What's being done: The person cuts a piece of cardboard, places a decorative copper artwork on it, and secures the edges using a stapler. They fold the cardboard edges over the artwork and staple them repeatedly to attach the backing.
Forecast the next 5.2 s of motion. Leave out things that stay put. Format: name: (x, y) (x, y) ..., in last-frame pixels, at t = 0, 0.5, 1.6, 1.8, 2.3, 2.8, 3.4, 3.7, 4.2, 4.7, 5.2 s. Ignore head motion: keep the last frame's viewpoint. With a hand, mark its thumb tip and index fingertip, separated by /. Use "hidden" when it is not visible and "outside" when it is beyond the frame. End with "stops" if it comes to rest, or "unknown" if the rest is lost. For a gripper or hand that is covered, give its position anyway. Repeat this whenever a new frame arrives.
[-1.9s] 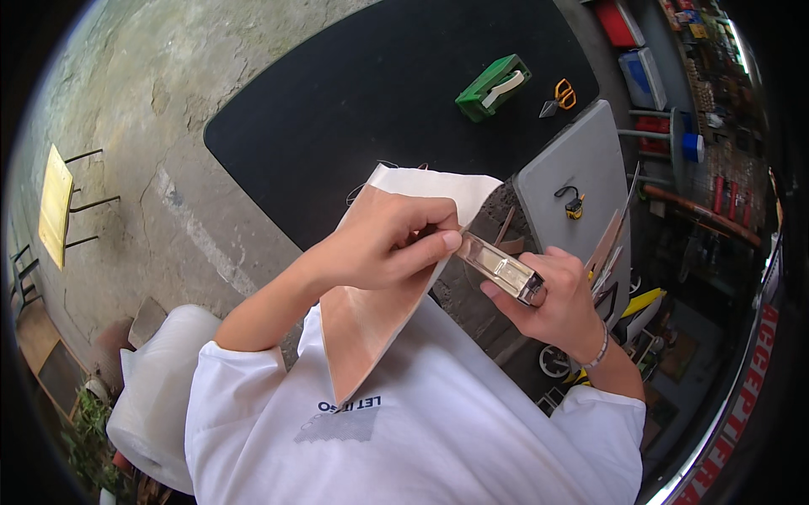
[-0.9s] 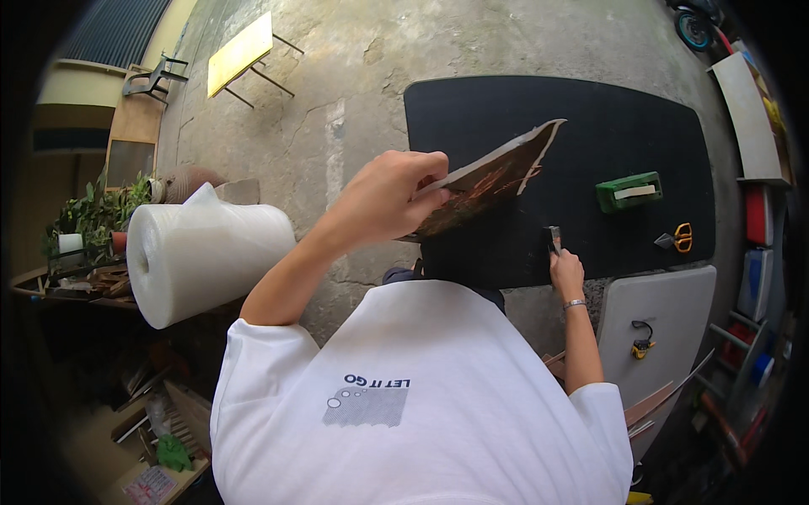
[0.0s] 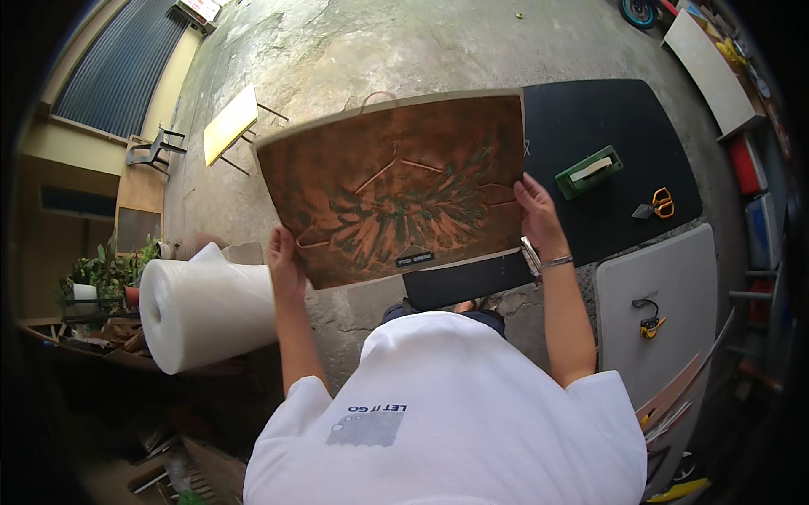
copper artwork with cardboard backing: (396, 189) (376, 197) (405, 225) (415, 221) (418, 234) (422, 231) (432, 210) (435, 210) (434, 212) (434, 211) (428, 216)
left hand: (284, 230)/(290, 227) (398, 273)/(402, 267) (359, 225)/(356, 219) (347, 227)/(348, 222) (483, 205)/(470, 199) (366, 235)/(359, 221) (378, 229)/(369, 228) (372, 228)/(366, 236) (377, 232)/(364, 240) (384, 237)/(366, 246) (388, 247)/(368, 252)
right hand: (514, 182)/(504, 176) (414, 152)/(418, 140) (447, 198)/(450, 187) (495, 183)/(498, 179) (498, 196)/(501, 194) (496, 187)/(501, 188) (500, 131)/(506, 133) (503, 133)/(510, 136) (506, 138)/(512, 142) (537, 184)/(548, 183) (538, 265)/(549, 264)

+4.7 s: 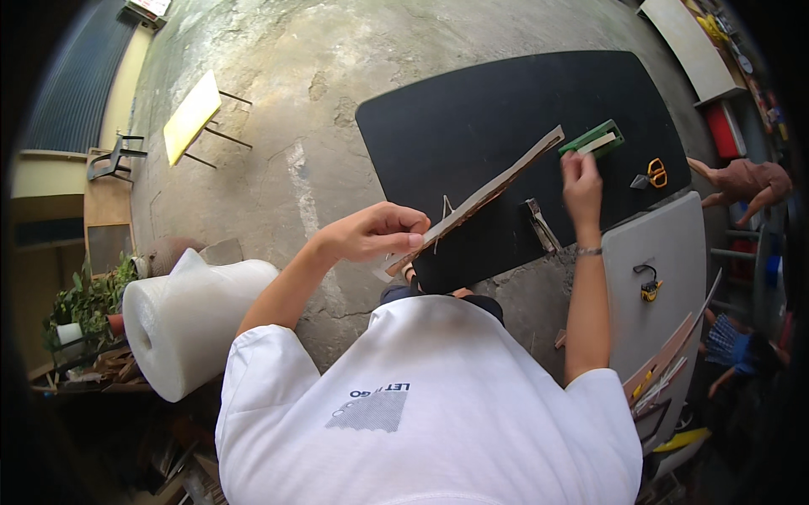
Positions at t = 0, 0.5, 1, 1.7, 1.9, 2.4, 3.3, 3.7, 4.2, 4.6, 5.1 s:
copper artwork with cardboard backing: (478, 205) (469, 210) (480, 208) (467, 207) (467, 205) (446, 175) (473, 180) (467, 179) (487, 190) (482, 196) (471, 183)
silver staple gun: (542, 227) (543, 227) (526, 274) (472, 306) (470, 297) (528, 267) (510, 231) (509, 230) (522, 268) (508, 262) (560, 245)
left hand: (423, 237)/(399, 248) (426, 247)/(400, 254) (441, 261)/(415, 264) (445, 262)/(425, 267) (444, 258)/(424, 263) (440, 170)/(433, 179) (435, 169)/(416, 173) (440, 177)/(414, 186) (478, 215)/(453, 225) (484, 222)/(457, 230) (468, 195)/(450, 214)
right hand: (557, 164)/(566, 163) (545, 239)/(555, 237) (516, 286)/(529, 284) (459, 331)/(486, 338) (457, 319)/(486, 334) (519, 270)/(527, 277) (505, 240)/(515, 243) (506, 234)/(514, 240) (512, 289)/(533, 284) (503, 290)/(527, 281) (532, 248)/(544, 252)

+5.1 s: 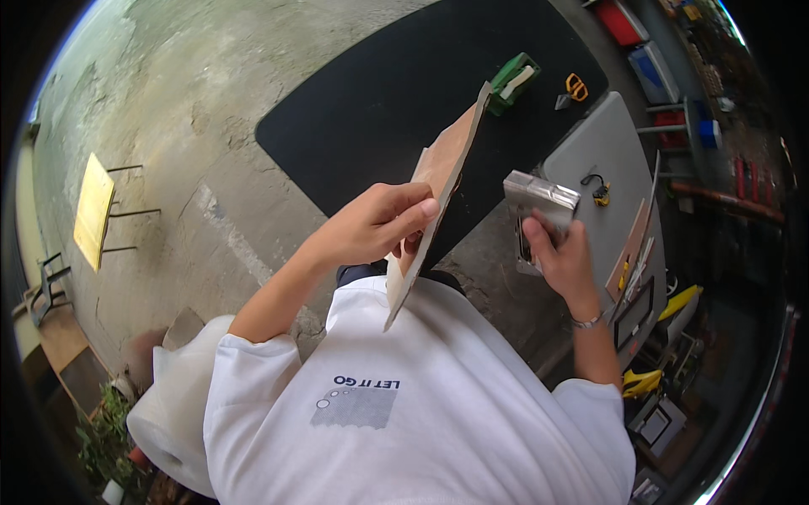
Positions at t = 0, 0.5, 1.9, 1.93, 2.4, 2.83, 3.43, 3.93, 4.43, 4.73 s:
copper artwork with cardboard backing: (436, 189) (433, 199) (453, 204) (454, 203) (464, 208) (438, 203) (433, 202) (452, 204) (462, 219) (462, 221)
silver staple gun: (538, 215) (459, 203) (512, 251) (510, 253) (508, 269) (568, 208) (462, 191) (501, 234) (510, 285) (511, 285)
left hand: (441, 207)/(424, 229) (429, 225)/(409, 243) (459, 239)/(443, 254) (457, 240)/(442, 253) (474, 243)/(452, 257) (428, 214)/(420, 239) (410, 248)/(379, 264) (443, 252)/(415, 270) (467, 263)/(450, 280) (472, 264)/(452, 280)
right hand: (511, 226)/(518, 220) (459, 213)/(469, 216) (493, 278)/(523, 273) (489, 276)/(523, 275) (498, 291)/(541, 289) (544, 213)/(544, 207) (462, 202)/(473, 201) (498, 253)/(510, 246) (512, 309)/(532, 295) (513, 308)/(536, 298)

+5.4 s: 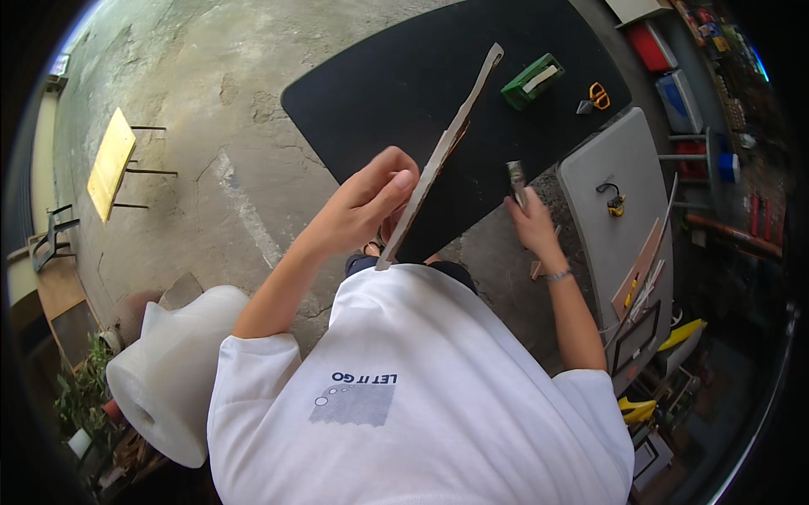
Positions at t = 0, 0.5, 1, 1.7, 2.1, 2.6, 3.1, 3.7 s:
copper artwork with cardboard backing: (440, 154) (436, 146) (467, 167) (464, 174) (413, 140) (384, 132) (424, 131) (453, 139)
silver staple gun: (518, 189) (478, 178) (514, 249) (509, 263) (533, 209) (481, 171) (476, 175) (521, 175)
left hand: (412, 172)/(412, 193) (407, 187)/(379, 208) (454, 221)/(430, 236) (464, 228)/(447, 243) (355, 134)/(385, 157) (297, 68)/(325, 105) (396, 101)/(385, 128) (466, 134)/(438, 155)
right hand: (507, 195)/(517, 208) (472, 185)/(484, 190) (513, 267)/(530, 258) (510, 284)/(534, 275) (523, 205)/(530, 221) (481, 181)/(490, 187) (472, 179)/(483, 184) (525, 199)/(539, 190)

